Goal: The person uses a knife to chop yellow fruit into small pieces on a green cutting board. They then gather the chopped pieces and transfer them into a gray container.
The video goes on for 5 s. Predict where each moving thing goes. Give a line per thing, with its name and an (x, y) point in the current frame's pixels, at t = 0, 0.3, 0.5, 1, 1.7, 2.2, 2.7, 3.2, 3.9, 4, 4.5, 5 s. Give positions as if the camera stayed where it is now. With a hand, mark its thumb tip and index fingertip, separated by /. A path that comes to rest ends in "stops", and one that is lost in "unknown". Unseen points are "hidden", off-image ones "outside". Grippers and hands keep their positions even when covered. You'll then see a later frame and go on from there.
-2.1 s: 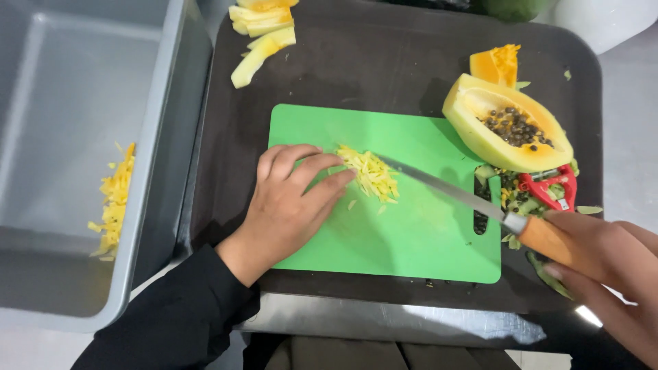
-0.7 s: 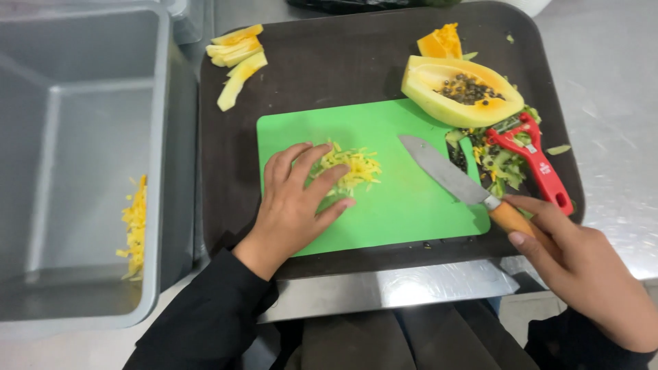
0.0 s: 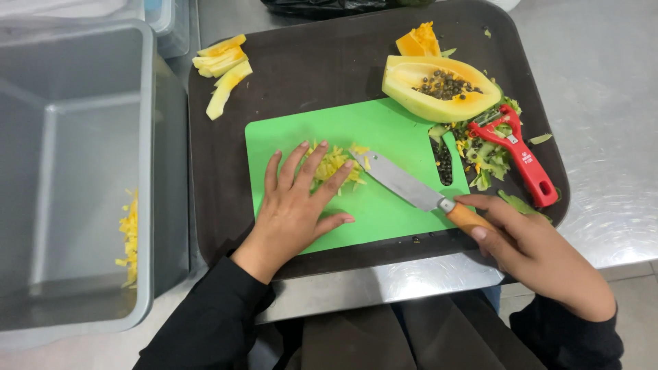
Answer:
knife with wooden handle: (432, 198) (429, 197) (429, 187) (333, 149) (238, 188) (300, 184) (438, 161) (438, 187) (438, 183) (437, 184) (443, 170) (283, 162)
left hand: (354, 218)/(352, 165) (357, 221)/(343, 158) (339, 214)/(336, 182) (293, 218)/(304, 216) (314, 217)/(320, 210) (303, 216)/(301, 210) (315, 174)/(310, 165) (359, 191)/(342, 175) (365, 203)/(357, 157) (363, 204)/(357, 156) (335, 185)/(356, 179) (339, 186)/(345, 180)
right hand: (476, 228)/(455, 202) (471, 226)/(448, 203) (475, 218)/(455, 191) (387, 191)/(370, 146) (300, 215)/(263, 194) (358, 211)/(325, 191) (475, 194)/(474, 151) (484, 212)/(466, 187) (486, 203)/(471, 182) (486, 203)/(469, 183) (496, 195)/(478, 175) (350, 170)/(320, 147)

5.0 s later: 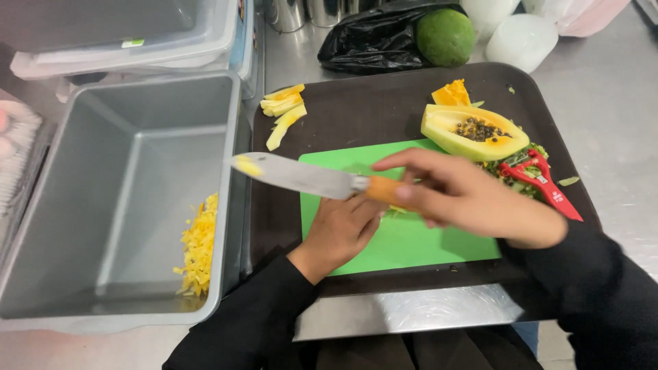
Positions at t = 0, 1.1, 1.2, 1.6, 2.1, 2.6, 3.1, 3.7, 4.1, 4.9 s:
knife with wooden handle: (339, 183) (296, 202) (301, 199) (338, 171) (433, 173) (441, 187) (437, 192) (440, 167) (273, 186) (406, 187)
pile of chopped yellow papaya: (396, 210) (396, 210) (396, 210) (396, 210) (396, 210) (396, 210) (379, 195) (373, 203) stops
left hand: (379, 212)/(384, 207) (361, 219)/(363, 199) (360, 216)/(361, 197) (366, 201)/(372, 191) (349, 187)/(349, 180) (354, 195)/(358, 189) (352, 198)/(362, 176) (344, 182)/(345, 182) (361, 202)/(352, 187) (354, 189)/(352, 187)
right hand: (399, 191)/(371, 173) (368, 200)/(335, 204) (373, 198)/(339, 203) (391, 174)/(368, 166) (473, 197)/(475, 178) (486, 199)/(469, 183) (482, 195)/(464, 189) (494, 178)/(476, 167) (339, 212)/(312, 182) (499, 214)/(442, 185)

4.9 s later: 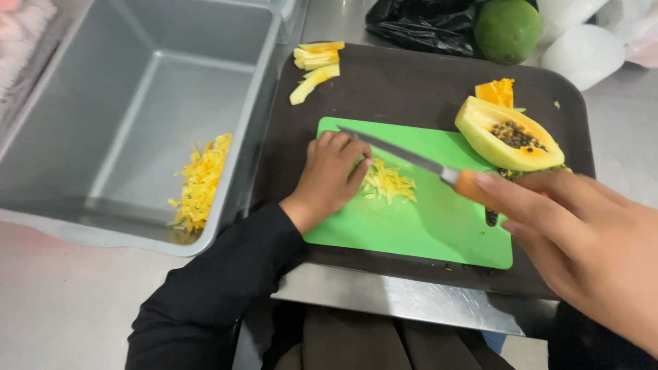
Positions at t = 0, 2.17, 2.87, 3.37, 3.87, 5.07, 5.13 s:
knife with wooden handle: (432, 168) (487, 211) (396, 147) (319, 143) (495, 209) (500, 246) (498, 242)
left hand: (368, 161)/(367, 159) (448, 287)/(456, 266) (349, 216)/(321, 238) (350, 223)/(333, 235) (360, 200)/(349, 196) (374, 213)/(361, 211) (368, 208)/(358, 214)
right hand: (521, 218)/(474, 173) (547, 251)/(534, 230) (470, 177)/(460, 149) (399, 161)/(355, 158) (561, 252)/(547, 226) (551, 298)/(543, 269) (546, 296)/(538, 266)

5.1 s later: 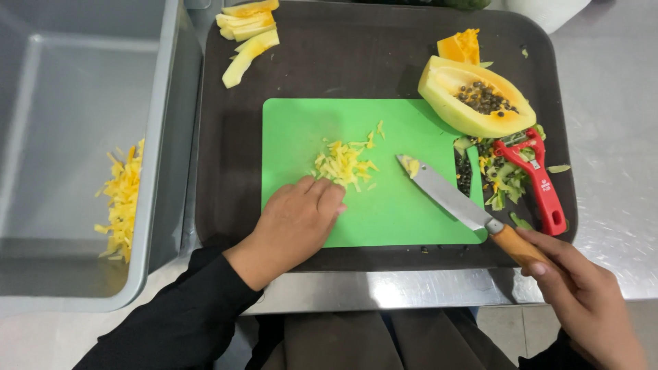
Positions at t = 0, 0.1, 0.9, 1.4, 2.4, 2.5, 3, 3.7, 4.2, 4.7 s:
knife with wooden handle: (479, 217) (477, 213) (333, 112) (288, 140) (445, 172) (434, 176) (444, 169) (440, 179) (440, 181) (447, 166)
left hand: (345, 202)/(330, 204) (337, 199)/(328, 207) (357, 212)/(339, 196) (354, 210)/(340, 194) (337, 173)/(316, 162) (339, 174)/(317, 159) (342, 198)/(317, 144) (351, 215)/(320, 136) (348, 216)/(333, 141) (358, 212)/(343, 168)
right hand: (532, 266)/(522, 235) (527, 264)/(517, 233) (416, 150)/(393, 109) (378, 136)/(335, 133) (488, 207)/(481, 180) (479, 209)/(470, 181) (493, 199)/(482, 179) (483, 215)/(481, 192) (484, 217)/(480, 195) (502, 201)/(492, 178)

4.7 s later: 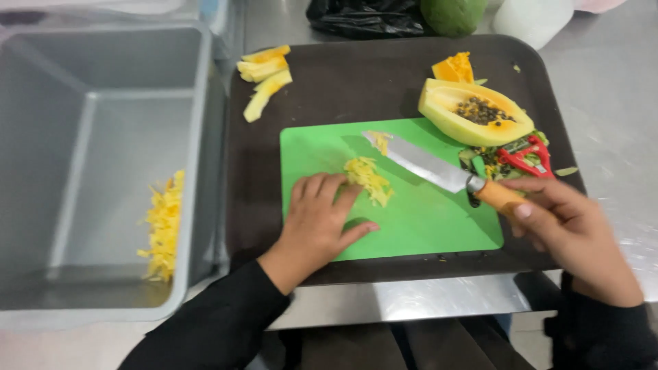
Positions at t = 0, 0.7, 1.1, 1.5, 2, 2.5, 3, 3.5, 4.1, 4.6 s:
knife with wooden handle: (458, 178) (271, 158) (308, 147) (429, 152) (428, 182) (460, 218) (476, 190) (470, 195) (477, 196) (491, 187)
left hand: (376, 227)/(359, 187) (375, 231)/(364, 221) (379, 239)/(370, 201) (372, 224)/(344, 219) (370, 221)/(353, 183) (361, 214)/(333, 198) (373, 238)/(357, 180) (366, 211)/(348, 220) (351, 204)/(364, 199) (329, 192)/(357, 187)
right hand: (516, 207)/(504, 186) (353, 163)/(316, 162) (392, 141)/(356, 141) (505, 172)/(483, 141) (479, 209)/(469, 180) (516, 228)/(504, 207) (530, 204)/(530, 184) (521, 207)/(520, 188) (525, 206)/(524, 188) (531, 208)/(543, 188)

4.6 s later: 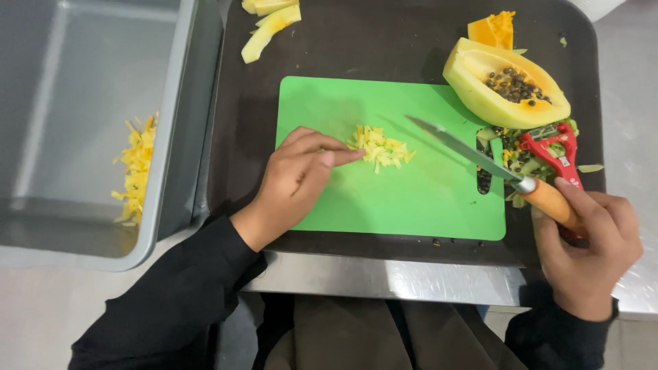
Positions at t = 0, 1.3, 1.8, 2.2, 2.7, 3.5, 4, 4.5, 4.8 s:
knife with wooden handle: (504, 173) (504, 202) (494, 199) (412, 104) (269, 128) (270, 146) (218, 58) (292, 118) (406, 114)
left hand: (327, 154)/(359, 153) (365, 202)/(354, 126) (364, 200)/(354, 127) (368, 200)/(356, 129) (373, 201)/(355, 128) (372, 203)/(358, 136) (374, 201)/(362, 132) (373, 199)/(358, 133) (367, 200)/(355, 133)
right hand: (543, 202)/(562, 181) (560, 254)/(567, 219) (547, 249)/(552, 220) (511, 154)/(497, 116) (376, 133)/(326, 130) (395, 129)/(333, 135) (348, 55)/(278, 16) (387, 120)/(349, 98) (498, 139)/(470, 109)

